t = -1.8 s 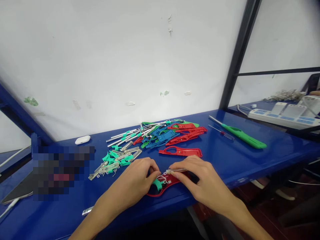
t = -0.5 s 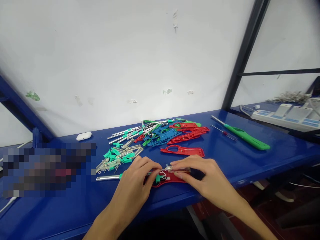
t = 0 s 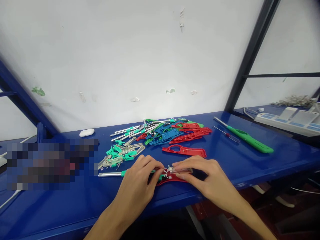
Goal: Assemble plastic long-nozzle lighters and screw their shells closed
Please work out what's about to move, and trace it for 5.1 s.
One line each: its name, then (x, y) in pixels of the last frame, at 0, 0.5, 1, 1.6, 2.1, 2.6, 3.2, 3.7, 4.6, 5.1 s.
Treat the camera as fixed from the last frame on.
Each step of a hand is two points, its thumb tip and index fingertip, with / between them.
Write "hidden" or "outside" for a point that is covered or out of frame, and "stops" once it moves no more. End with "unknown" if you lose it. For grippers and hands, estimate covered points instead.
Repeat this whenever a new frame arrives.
left hand: (160, 168)/(164, 173) (160, 169)/(164, 173) (161, 169)/(166, 173) (162, 169)/(166, 173) (162, 170)/(167, 174) (162, 170)/(168, 174) (153, 166)/(162, 165) (149, 167)/(154, 175) stops
right hand: (177, 174)/(171, 170) (178, 172)/(173, 170) (178, 174)/(172, 173) (178, 174)/(171, 173) (178, 176)/(172, 175) (178, 176)/(173, 176) (178, 171)/(172, 167) (178, 171)/(173, 167) (178, 173)/(172, 174) (181, 171)/(172, 177)

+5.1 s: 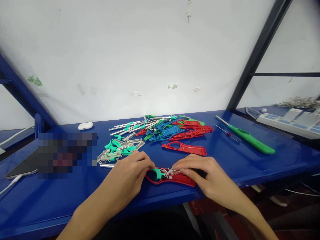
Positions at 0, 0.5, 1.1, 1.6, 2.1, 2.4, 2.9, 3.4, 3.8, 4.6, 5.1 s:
red lighter shell cover half: (186, 149) (186, 149) (186, 149) (186, 149) (186, 149) (186, 149) (186, 149) (186, 149) (186, 149) (191, 141) (168, 158)
left hand: (146, 164)/(154, 173) (161, 187)/(166, 172) (159, 183)/(168, 178) (160, 181)/(167, 178) (159, 181)/(166, 178) (158, 181)/(165, 177) (159, 180)/(167, 175) (158, 179)/(164, 177) (158, 179)/(172, 175) (143, 157)/(153, 145) (136, 156)/(140, 152)
right hand: (180, 168)/(171, 174) (176, 178)/(170, 174) (175, 183)/(168, 175) (174, 179)/(171, 172) (179, 173)/(171, 163) (199, 152)/(192, 151) (191, 171)/(184, 174) (190, 176)/(182, 174) (190, 174)/(181, 176) (208, 148)/(203, 147) (188, 154)/(179, 148)

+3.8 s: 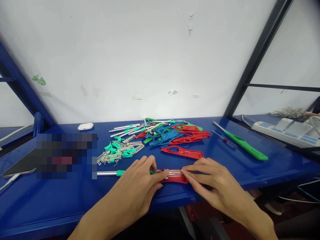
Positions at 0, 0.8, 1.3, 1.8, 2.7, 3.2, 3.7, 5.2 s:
red long-nozzle lighter body with green trigger: (165, 178) (157, 178) (157, 178) (157, 178) (155, 180) (154, 180) (154, 181) (157, 179)
red lighter shell cover half: (183, 153) (190, 145) (168, 161) (166, 169) (165, 173) (165, 173) (164, 173) (167, 175)
left hand: (157, 182)/(171, 179) (144, 159)/(153, 148) (138, 158)/(142, 154) (138, 169)/(140, 168) (137, 173)/(143, 173) (136, 173)/(142, 174) (137, 172)/(142, 176) (147, 179)/(157, 176)
right hand: (188, 178)/(180, 179) (206, 153)/(201, 151) (187, 158)/(178, 152) (177, 173)/(176, 161) (174, 177)/(173, 167) (174, 177)/(172, 167) (177, 173)/(171, 167) (171, 183)/(167, 175)

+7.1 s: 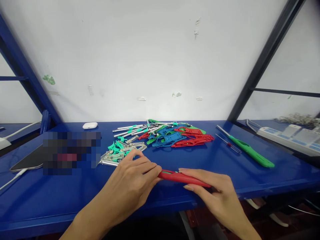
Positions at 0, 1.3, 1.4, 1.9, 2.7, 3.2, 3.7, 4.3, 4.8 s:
red long-nozzle lighter body with green trigger: (167, 177) (173, 177) (174, 177) (172, 180) (180, 190) (162, 176) (160, 171) (157, 181) (156, 181)
red lighter shell cover half: (179, 175) (184, 178) (185, 178) (183, 181) (189, 193) hidden hidden hidden hidden
left hand: (162, 173)/(163, 180) (149, 173)/(152, 181) (149, 172)/(154, 179) (153, 173)/(154, 185) (158, 171)/(170, 171) (144, 186)/(146, 178) (118, 161)/(120, 165) (125, 160)/(125, 163) (131, 158)/(131, 160)
right hand: (185, 183)/(179, 174) (188, 183)/(178, 172) (189, 183)/(179, 172) (188, 187)/(177, 178) (200, 196)/(185, 170) (179, 185)/(172, 179) (177, 189)/(170, 186) (186, 179)/(177, 175) (238, 151)/(236, 147)

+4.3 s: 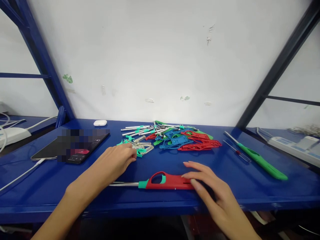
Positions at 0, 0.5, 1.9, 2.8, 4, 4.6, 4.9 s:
red long-nozzle lighter body with green trigger: (164, 181) (163, 182) (164, 186) (165, 186) (154, 180) stops
small screwdriver with clear and red handle: (238, 153) (238, 153) (232, 169) (233, 168) (222, 157) (228, 157) (227, 158)
left hand: (132, 158)/(132, 161) (140, 156)/(139, 158) (187, 180)/(195, 183) (188, 181)/(196, 184) (191, 174)/(205, 163) (187, 173)/(203, 165) (187, 174)/(202, 167)
right hand: (194, 182)/(184, 178) (248, 159)/(245, 155) (278, 158)/(255, 159) (270, 154)/(251, 155) (217, 148)/(211, 145) (219, 147)/(211, 143) (218, 148)/(209, 142)

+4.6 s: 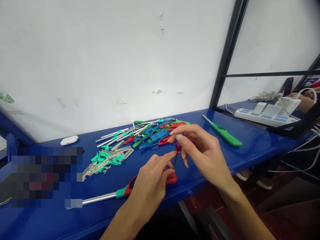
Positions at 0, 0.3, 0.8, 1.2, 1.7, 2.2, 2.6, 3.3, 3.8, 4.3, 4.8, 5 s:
small screwdriver with clear and red handle: (178, 148) (178, 149) (178, 151) (171, 159) (171, 151) (168, 160) (168, 162) (169, 158) (170, 158) (168, 156) (174, 153) (182, 152)
left hand: (166, 167)/(178, 156) (166, 168)/(177, 158) (168, 167)/(175, 169) (170, 166)/(176, 168) (171, 166)/(177, 166) (170, 168)/(177, 172) (170, 168)/(176, 173) (169, 168)/(173, 176) (166, 177)/(173, 177) (164, 176)/(172, 174) (164, 173)/(172, 174) (164, 178)/(173, 180)
right hand: (179, 138)/(172, 135) (178, 138)/(170, 135) (170, 152)/(168, 147) (166, 149)/(161, 146) (171, 143)/(161, 138) (168, 151)/(168, 145) (170, 152)/(165, 150) (169, 155)/(161, 153) (174, 150)/(160, 151) (167, 153)/(162, 147) (169, 150)/(162, 144) (185, 145)/(183, 138)

